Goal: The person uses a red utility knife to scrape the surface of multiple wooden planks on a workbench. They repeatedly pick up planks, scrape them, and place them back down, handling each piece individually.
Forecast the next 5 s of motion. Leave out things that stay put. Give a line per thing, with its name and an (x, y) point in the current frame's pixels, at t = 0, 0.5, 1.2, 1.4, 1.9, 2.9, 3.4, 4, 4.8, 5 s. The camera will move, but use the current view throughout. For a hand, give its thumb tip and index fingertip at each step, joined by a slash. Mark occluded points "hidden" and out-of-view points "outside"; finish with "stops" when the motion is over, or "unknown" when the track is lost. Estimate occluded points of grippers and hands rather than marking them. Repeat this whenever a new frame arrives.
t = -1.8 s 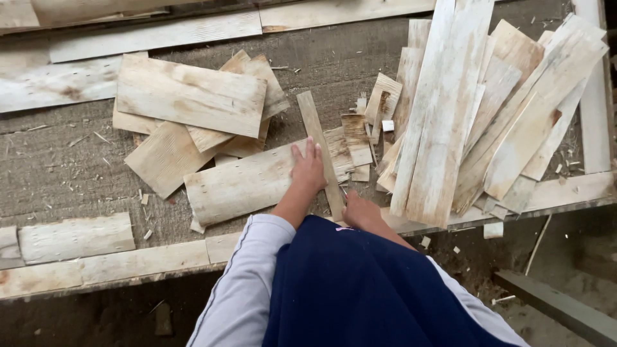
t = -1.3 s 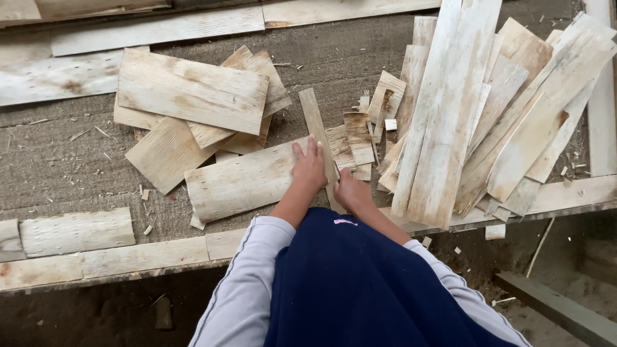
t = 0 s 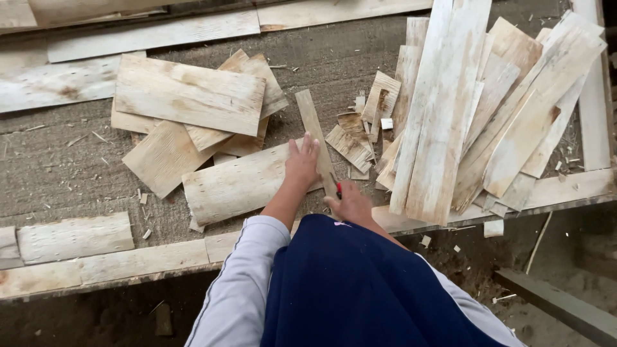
red utility knife: (337, 187) (361, 162) (341, 174) (338, 184) (338, 190) (329, 152) (326, 150) (339, 179) (325, 150) (326, 149)
narrow wooden straightedge strip: (317, 147) (350, 119) stops
pale speckled wooden plank: (253, 182) (259, 181) (283, 97) (308, 111) (282, 170) (257, 184) stops
left hand: (322, 179)/(315, 141) (303, 153)/(299, 145) (281, 130)/(247, 110) (274, 125)/(269, 110) (280, 134)/(274, 145) (319, 189)/(320, 158) stops
right hand: (327, 199)/(340, 189) (357, 169)/(364, 163) (330, 175)/(332, 160) (327, 191)/(327, 171) (329, 185)/(331, 175) (323, 159)/(333, 156) (320, 157)/(330, 153) (332, 188)/(343, 185) (319, 156)/(330, 153) (320, 155)/(330, 154)

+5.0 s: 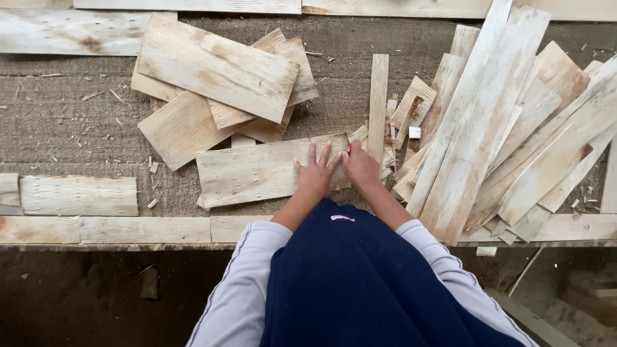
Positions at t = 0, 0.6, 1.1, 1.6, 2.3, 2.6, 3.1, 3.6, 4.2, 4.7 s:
red utility knife: (349, 147) (350, 150) (353, 149) (350, 145) (352, 177) (358, 172) (353, 188) (337, 166) (310, 143) (309, 97)
pale speckled wooden plank: (274, 171) (273, 171) (272, 171) (273, 171) (271, 171) (272, 172) (272, 172) (273, 174) (263, 171) (260, 110)
left hand: (336, 188)/(340, 155) (336, 188)/(339, 156) (334, 188)/(338, 156) (335, 187)/(338, 155) (335, 187)/(339, 156) (334, 187)/(338, 156) (335, 187)/(339, 156) (310, 171)/(314, 159) (300, 221)/(300, 218) (249, 142)/(240, 141)
right hand: (342, 153)/(352, 153) (344, 163)/(353, 161) (345, 157)/(355, 156) (342, 153)/(352, 152) (345, 187)/(354, 185) (349, 180)/(360, 178) (348, 200)/(357, 197) (335, 176)/(337, 161) (307, 165)/(310, 156) (300, 111)/(309, 99)

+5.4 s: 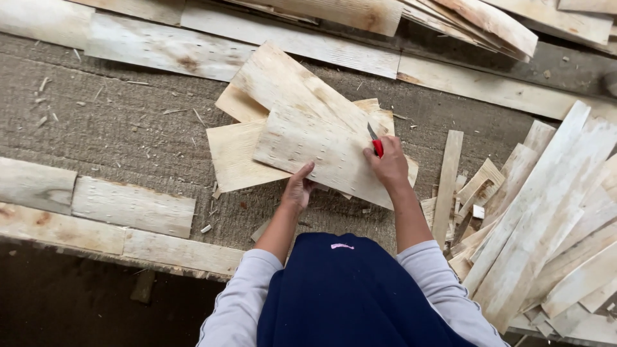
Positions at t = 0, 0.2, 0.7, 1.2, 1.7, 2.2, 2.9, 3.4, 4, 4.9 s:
red utility knife: (376, 145) (379, 145) (385, 155) (383, 175) (395, 183) (395, 189) (234, 233) (153, 213) (85, 142) outside
pale speckled wooden plank: (333, 156) (335, 155) (329, 198) (319, 224) (326, 240) (315, 233) (125, 232) (11, 218) outside outside
long streaked wooden plank: (301, 94) (301, 92) (311, 119) (266, 169) (266, 190) (249, 184) (5, 212) outside outside outside
stack of thin wooden planks: (280, 140) (281, 137) (281, 161) (258, 206) (266, 230) (254, 219) (62, 233) outside outside outside
left hand: (314, 163)/(311, 161) (313, 163)/(311, 157) (304, 195)/(305, 190) (290, 227)/(288, 223) (305, 245)/(300, 236) (292, 238)/(288, 226) (101, 244)/(105, 230) outside outside outside/(28, 149)
right hand: (364, 152)/(375, 143) (367, 152)/(377, 143) (373, 159)/(383, 145) (373, 188)/(378, 183) (396, 198)/(406, 185) (385, 201)/(392, 196) (216, 225)/(226, 225) (134, 207)/(145, 204) (68, 136)/(79, 127) outside

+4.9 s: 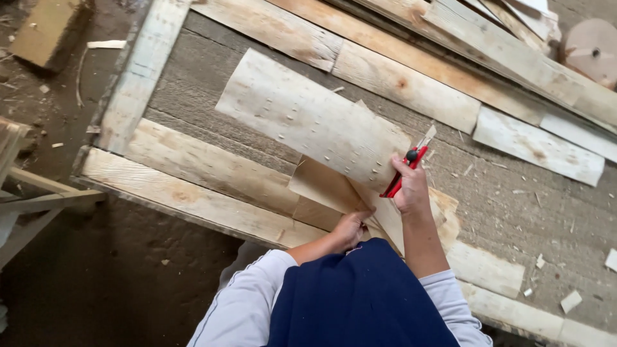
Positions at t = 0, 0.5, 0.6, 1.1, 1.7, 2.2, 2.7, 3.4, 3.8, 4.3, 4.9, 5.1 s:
red utility knife: (406, 168) (427, 192) (420, 185) (347, 128) (325, 110) (317, 149) (312, 151) (313, 155) (309, 150) (305, 139) (305, 137) (309, 134)
pale speckled wooden plank: (313, 120) (344, 147) (335, 139) (273, 93) (248, 70) (236, 108) (231, 114) (232, 116) (229, 114) (225, 114) (221, 113) (226, 114)
long streaked wooden plank: (395, 173) (438, 202) (434, 207) (417, 197) stops
stack of thin wooden planks: (371, 198) (413, 222) (411, 223) (407, 211) stops
left hand: (381, 211)/(370, 203) (415, 222)/(400, 222) (399, 227)/(386, 229) (282, 146)/(282, 144) (246, 102)/(236, 81) (251, 111)/(244, 91) (246, 116)/(238, 99) stops
right hand: (392, 155)/(398, 151) (414, 182)/(419, 178) (407, 176)/(412, 172) (334, 119)/(340, 115) (314, 102)/(320, 98) (308, 139)/(313, 135) (301, 142)/(307, 136) (302, 145)/(310, 140) (296, 142)/(304, 138) (296, 138)/(305, 139) (297, 141)/(306, 146) (299, 140)/(309, 142)

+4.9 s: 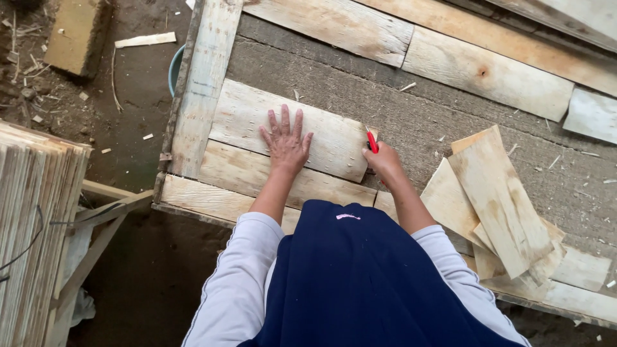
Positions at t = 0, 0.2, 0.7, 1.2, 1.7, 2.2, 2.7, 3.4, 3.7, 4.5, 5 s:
red utility knife: (372, 144) (380, 143) (446, 178) (483, 200) (497, 199) (495, 162) (402, 119) (384, 107) (386, 105) (404, 115) (470, 162)
long streaked wooden plank: (500, 200) (500, 200) (500, 200) (498, 197) (497, 200) (405, 112) (327, 77) (307, 69) (306, 69) (325, 52) (385, 104)
left hand: (313, 134)/(301, 113) (315, 134)/(303, 112) (426, 179)/(429, 174) (457, 184)/(447, 178) (473, 190)/(462, 188) (364, 123)/(359, 121) (297, 103)/(275, 87) (309, 99)/(295, 78) (309, 99)/(295, 77) (316, 99)/(297, 94) (388, 137)/(377, 127)
right hand: (365, 150)/(372, 152) (371, 151)/(379, 151) (447, 189)/(450, 181) (481, 211)/(484, 201) (490, 209)/(496, 199) (480, 160)/(497, 157) (390, 110)/(399, 102) (374, 99)/(381, 93) (376, 98)/(383, 92) (393, 106)/(400, 102) (457, 163)/(472, 157)

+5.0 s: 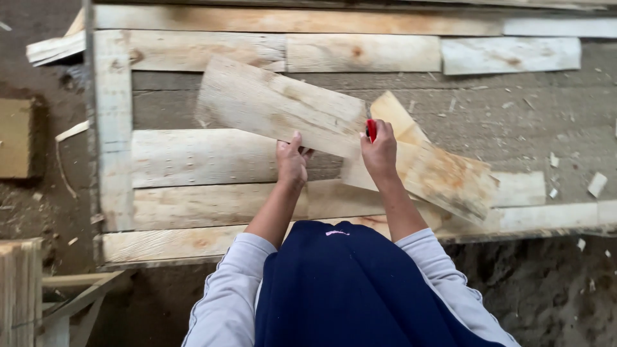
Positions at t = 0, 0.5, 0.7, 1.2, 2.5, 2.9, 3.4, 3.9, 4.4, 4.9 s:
red utility knife: (371, 129) (424, 165) (423, 172) (441, 158) (264, 110) (245, 107) (249, 106) (243, 95) stops
long streaked wooden plank: (282, 106) (413, 138) stops
short brown-stained wooden plank: (445, 178) (445, 178) (464, 191) (417, 193) (205, 97) (193, 98) (194, 101) (187, 99) stops
left hand: (298, 133)/(289, 128) (411, 166)/(409, 155) (412, 180)/(404, 164) (381, 150)/(375, 157) (201, 125)/(182, 111) (192, 122)/(173, 111) stops
right hand: (362, 134)/(370, 124) (429, 183)/(426, 162) (427, 188)/(424, 169) (444, 171)/(441, 162) (250, 104)/(254, 97) (231, 104)/(239, 93) (238, 106)/(245, 96) (235, 105)/(245, 95) (231, 107)/(239, 90) (231, 107)/(238, 88)

